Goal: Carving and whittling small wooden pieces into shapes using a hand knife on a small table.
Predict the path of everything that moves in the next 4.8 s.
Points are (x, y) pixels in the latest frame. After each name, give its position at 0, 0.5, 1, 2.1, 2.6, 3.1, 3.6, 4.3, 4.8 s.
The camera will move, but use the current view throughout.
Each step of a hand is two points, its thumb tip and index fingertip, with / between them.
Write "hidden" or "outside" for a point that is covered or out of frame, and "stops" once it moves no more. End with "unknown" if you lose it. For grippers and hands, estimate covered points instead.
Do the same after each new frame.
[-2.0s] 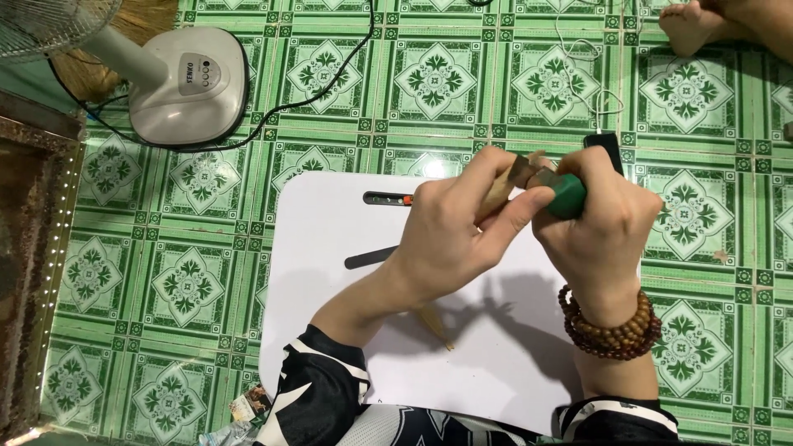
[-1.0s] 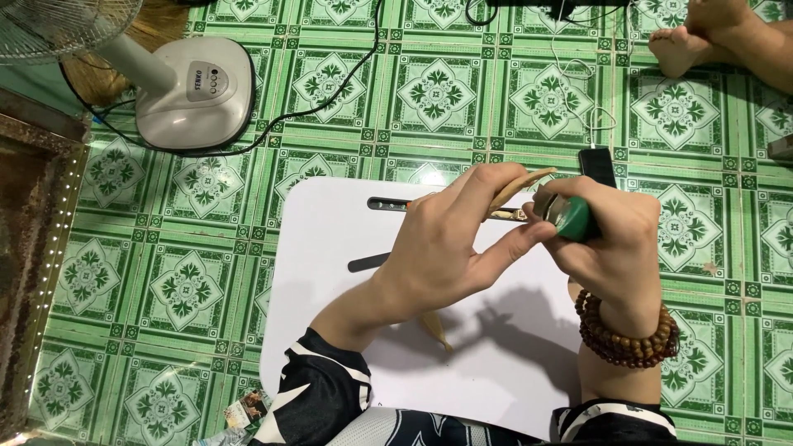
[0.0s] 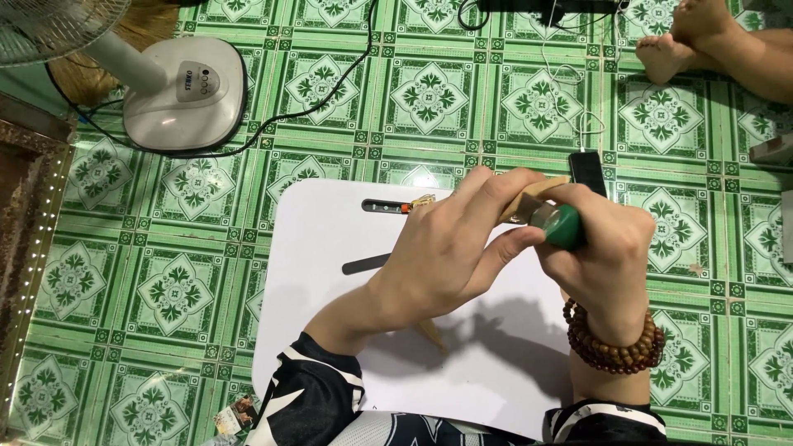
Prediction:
green-handled utility knife: (555, 222) (561, 221) (562, 222) (556, 222) (558, 220) (563, 219) (572, 214) (568, 209) (541, 210)
carved wooden fish piece: (525, 196) (512, 205) (517, 203) (508, 207) (509, 209) (510, 204) (507, 202) (498, 176) (502, 189)
left hand: (536, 232)/(536, 169) (530, 220)/(526, 181) (533, 221)/(528, 179) (526, 223)/(523, 183) (528, 219)/(521, 188) (532, 214)/(517, 187) (537, 221)/(514, 196) (497, 198)/(515, 149) (516, 205)/(516, 172)
right hand: (529, 225)/(539, 199) (553, 194)/(564, 186) (535, 212)/(551, 192) (538, 214)/(552, 185) (542, 213)/(560, 182) (537, 208)/(559, 181) (549, 199)/(567, 183) (543, 195)/(553, 182) (534, 190)/(540, 182)

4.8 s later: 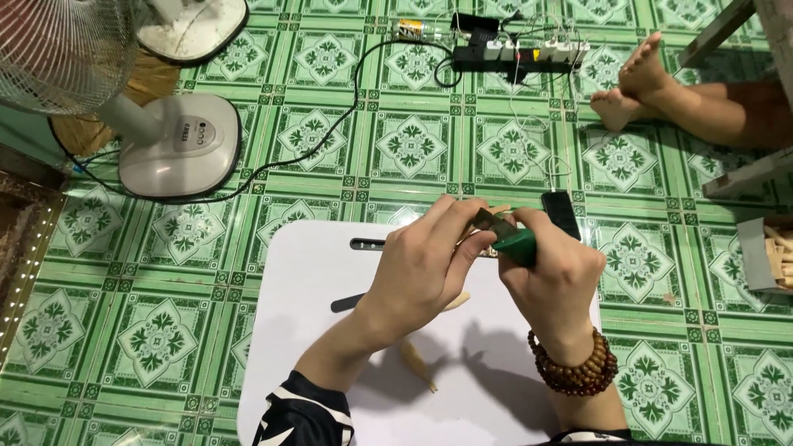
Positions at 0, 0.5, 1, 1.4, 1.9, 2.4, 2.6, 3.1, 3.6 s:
green-handled utility knife: (512, 242) (601, 217) (587, 245) (530, 247) (528, 244) (552, 237) (538, 239) (519, 239) (558, 219)
carved wooden fish piece: (477, 222) (454, 227) (480, 214) (483, 244) (480, 241) (470, 229) (470, 227) (469, 233) (467, 256)
left hand: (489, 236)/(488, 208) (488, 229)/(470, 227) (476, 225)/(494, 203) (502, 261)/(511, 220) (505, 252)/(503, 231) (493, 243)/(490, 219) (482, 238)/(492, 217) (490, 245)/(494, 217) (498, 254)/(492, 239)
right hand: (505, 224)/(510, 217) (579, 192)/(583, 209) (554, 213)/(562, 216) (522, 238)/(528, 215) (525, 213)/(533, 216) (540, 223)/(545, 213) (527, 225)/(534, 211) (520, 220)/(525, 214) (554, 203)/(556, 195)

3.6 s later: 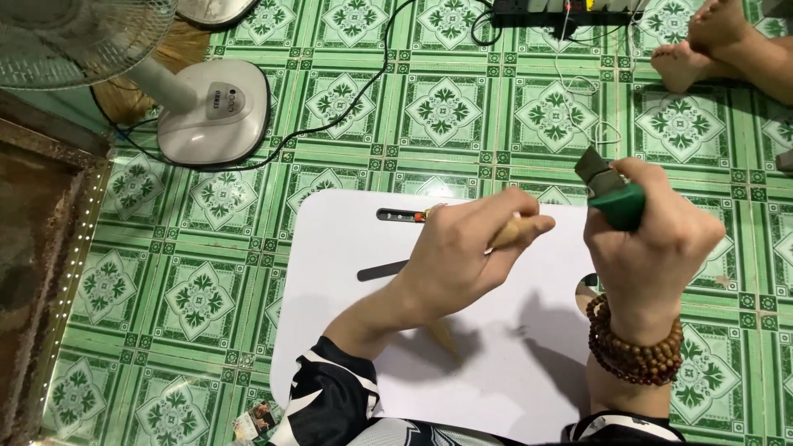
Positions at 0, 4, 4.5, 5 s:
green-handled utility knife: (615, 197) hidden hidden (538, 160)
rusty brown metal door: (40, 248) (40, 248) outside outside
left hand: (542, 232)/(535, 215) (268, 200)/(276, 202) (157, 163)/(139, 157) (160, 170)/(148, 171)

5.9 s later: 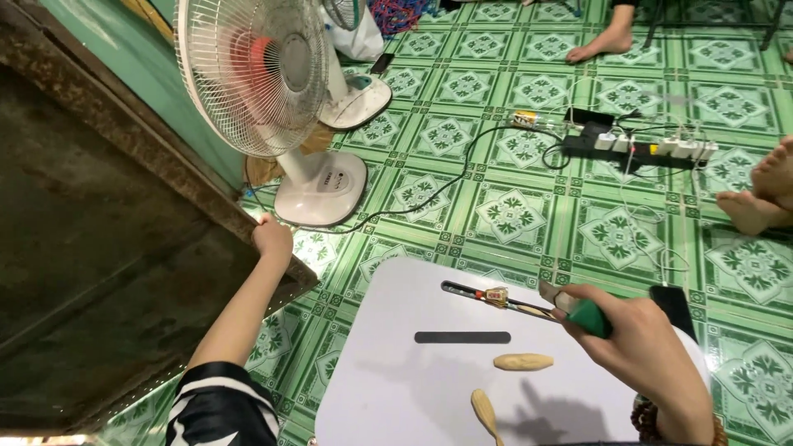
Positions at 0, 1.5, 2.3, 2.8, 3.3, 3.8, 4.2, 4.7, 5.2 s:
carved wooden fish piece: hidden hidden hidden hidden hidden (365, 236) (389, 239) (431, 245) (503, 254)
rusty brown metal door: (105, 266) (114, 273) (118, 266) (129, 270) (135, 281) (189, 283) stops
left hand: (278, 232)/(269, 230) (297, 255)/(291, 261) (301, 257)/(295, 266) (297, 260)/(296, 267) (307, 261)/(303, 267) (362, 241)/(352, 246) (329, 248)/(323, 255) (408, 244)/(402, 250) (509, 261)/(507, 268)
right hand: (568, 327)/(566, 296) (554, 324)/(557, 295) (554, 326)/(556, 298) (555, 324)/(557, 296) (551, 325)/(554, 294) (548, 327)/(555, 298) (557, 326)/(568, 294) (552, 331)/(559, 307) (559, 322)/(574, 283)

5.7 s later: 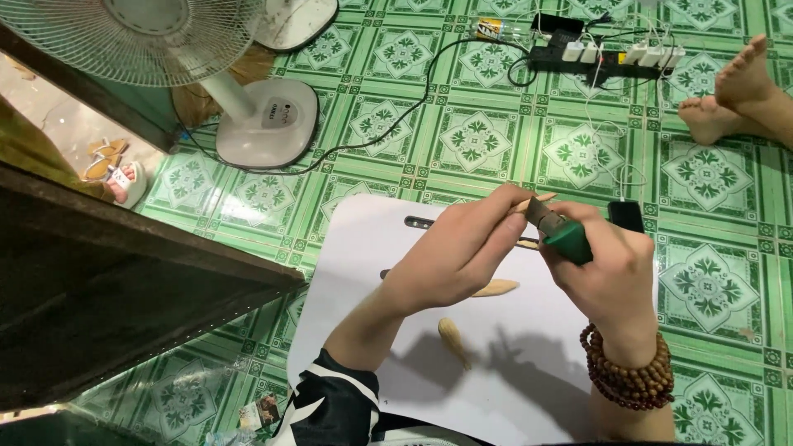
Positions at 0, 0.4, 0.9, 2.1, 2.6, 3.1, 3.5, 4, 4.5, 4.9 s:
green-handled utility knife: (561, 235) (548, 224) (536, 240) (528, 244) (525, 243) (524, 243) (523, 245) (520, 247) (520, 246) (521, 255)
carved wooden fish piece: (522, 206) (513, 199) (501, 217) (486, 227) (483, 226) (484, 230) (487, 230) (484, 234) stops
left hand: (514, 226)/(534, 211) (519, 214)/(527, 201) (507, 222)/(513, 224) (506, 231)/(502, 230) (500, 230)/(497, 227) (502, 230)/(496, 232) (504, 234)/(495, 241) (501, 237)/(493, 245) stops
right hand: (546, 241)/(554, 214) (534, 221)/(552, 211) (524, 251)/(547, 233) (520, 255)/(536, 220) (517, 257)/(533, 222) (516, 256)/(531, 222) (514, 256)/(529, 221) (513, 259)/(529, 226) (512, 257)/(527, 224) (512, 262)/(528, 231)

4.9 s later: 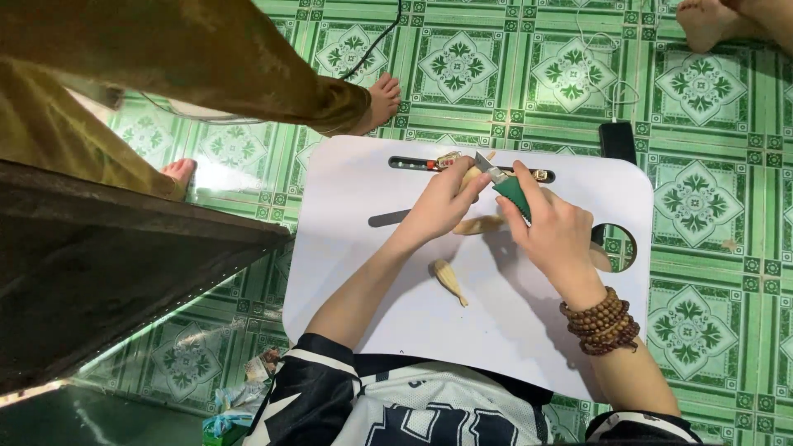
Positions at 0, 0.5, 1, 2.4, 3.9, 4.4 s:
green-handled utility knife: (508, 188) (517, 198) (579, 150) (566, 112) (534, 118) (549, 125)
carved wooden fish piece: (471, 175) (484, 181) (550, 131) (527, 96) (475, 102) (493, 116)
left hand: (488, 177)/(482, 182) (498, 182)/(496, 181) (555, 148)/(550, 124) (544, 102)/(528, 101) (512, 100)/(498, 100) (518, 123)/(500, 128)
right hand: (500, 196)/(514, 162) (503, 205)/(522, 170) (550, 166)/(577, 116) (535, 103)/(578, 64) (529, 138)/(559, 87) (526, 145)/(559, 96)

